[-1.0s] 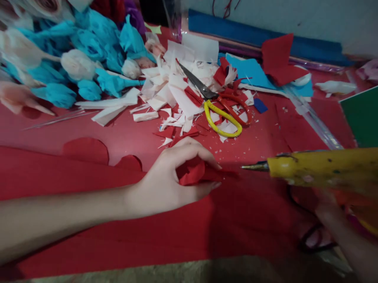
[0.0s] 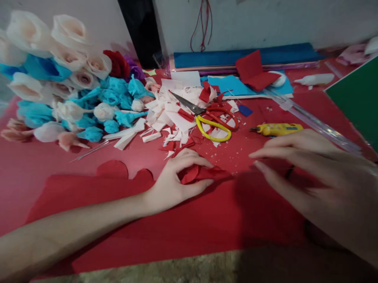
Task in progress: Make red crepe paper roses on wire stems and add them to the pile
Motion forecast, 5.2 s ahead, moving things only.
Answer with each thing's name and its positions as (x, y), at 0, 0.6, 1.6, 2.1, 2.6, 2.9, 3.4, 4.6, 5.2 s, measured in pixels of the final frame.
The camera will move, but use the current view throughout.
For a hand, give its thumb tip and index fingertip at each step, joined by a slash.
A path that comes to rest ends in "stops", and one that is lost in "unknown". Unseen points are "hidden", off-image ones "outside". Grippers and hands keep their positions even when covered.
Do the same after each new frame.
red crepe paper rose: (195, 174) (195, 174) (193, 173) (193, 173) (194, 175) (193, 176) (193, 174) (231, 139) (257, 130)
left hand: (210, 180)/(212, 170) (212, 182)/(212, 170) (211, 180)/(210, 171) (210, 179)/(210, 169) (211, 183)/(210, 171) (212, 182)/(210, 169) (212, 182)/(210, 167) (240, 162)/(235, 165) unknown
right hand: (264, 159)/(256, 159) (220, 165)/(220, 171) (222, 173)/(221, 181) (229, 179)/(228, 184) (213, 177)/(230, 185) (213, 175)/(234, 185) (213, 178)/(231, 186) (263, 136)/(240, 182) unknown

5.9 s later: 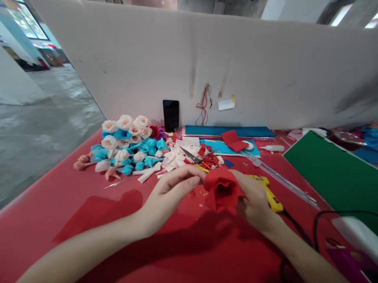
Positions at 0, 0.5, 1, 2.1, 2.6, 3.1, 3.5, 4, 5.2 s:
red crepe paper rose: (221, 189) (222, 191) (219, 199) (219, 173) (217, 172) (217, 172) (217, 174) (219, 174) (227, 155)
left hand: (198, 177)/(206, 182) (200, 175)/(208, 180) (204, 182)/(208, 191) (196, 169)/(198, 173) (210, 180)/(205, 181) (210, 182)/(205, 183) (213, 187)/(209, 185) (213, 187)/(208, 185) (186, 175)/(199, 170)
right hand: (224, 188)/(218, 180) (225, 189)/(218, 178) (225, 188)/(215, 178) (218, 183)/(216, 178) (221, 182)/(220, 180) (222, 182)/(221, 181) (220, 181)/(223, 184) (220, 182)/(222, 182) (224, 167)/(223, 173)

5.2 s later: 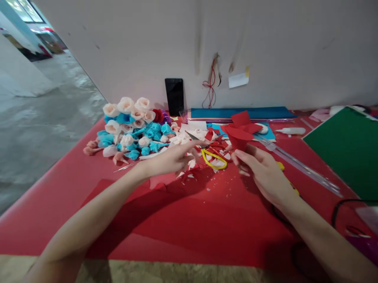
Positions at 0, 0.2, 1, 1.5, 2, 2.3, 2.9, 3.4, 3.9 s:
red crepe paper rose: (240, 136) (233, 140) (227, 147) (225, 147) (201, 175) (210, 164) (217, 157) stops
red crepe paper petal: hidden hidden (139, 179) (133, 179) (179, 189) (192, 177) (196, 170) (195, 170) (197, 166)
left hand: (193, 159)/(206, 154) (171, 172)/(183, 164) (139, 182)/(144, 185) (125, 170)/(126, 169) (176, 171)/(177, 163) (141, 175)/(144, 168) (130, 181)/(133, 179) (128, 185)/(132, 184) (165, 132)/(170, 128)
right hand: (236, 150)/(234, 157) (232, 152)/(236, 163) (226, 157)/(231, 169) (224, 159)/(231, 172) (201, 193)/(191, 181) (210, 182)/(203, 180) (216, 174)/(212, 173) (215, 173)/(212, 172) (217, 169)/(209, 162)

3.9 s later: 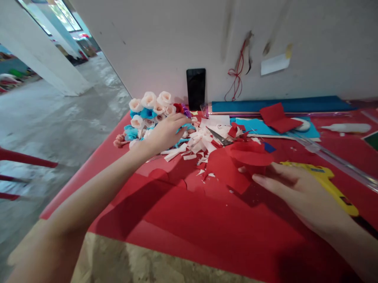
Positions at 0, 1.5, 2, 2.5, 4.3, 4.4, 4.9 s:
red crepe paper rose: (250, 156) (267, 148) (271, 150) (266, 152) (277, 195) (279, 187) (271, 181)
red crepe paper petal: (226, 168) (240, 160) (241, 161) (239, 164) (265, 150) (264, 145) (265, 144)
right hand: (250, 174)/(238, 163) (269, 167)/(254, 148) (272, 169)/(257, 148) (270, 170)/(252, 152) (270, 193)/(267, 196) (274, 191)/(260, 194) (268, 188)/(246, 181)

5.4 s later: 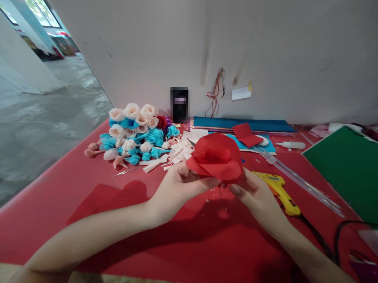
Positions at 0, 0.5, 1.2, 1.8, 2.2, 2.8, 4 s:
red crepe paper rose: (215, 167) (220, 173) (221, 186) (224, 191) (226, 205) (234, 164) (223, 176)
red crepe paper petal: (216, 145) (221, 151) (222, 155) (225, 158) (221, 168) (215, 160) (208, 169)
left hand: (219, 179)/(219, 170) (224, 188)/(223, 178) (222, 193)/(221, 193) (222, 200)/(223, 197) (233, 206)/(230, 181) (226, 196)/(227, 172) (226, 195)/(219, 175)
right hand: (226, 183)/(218, 168) (223, 189)/(218, 175) (234, 196)/(213, 177) (237, 201)/(216, 175) (231, 203)/(214, 178) (236, 177)/(225, 169) (228, 194)/(216, 189)

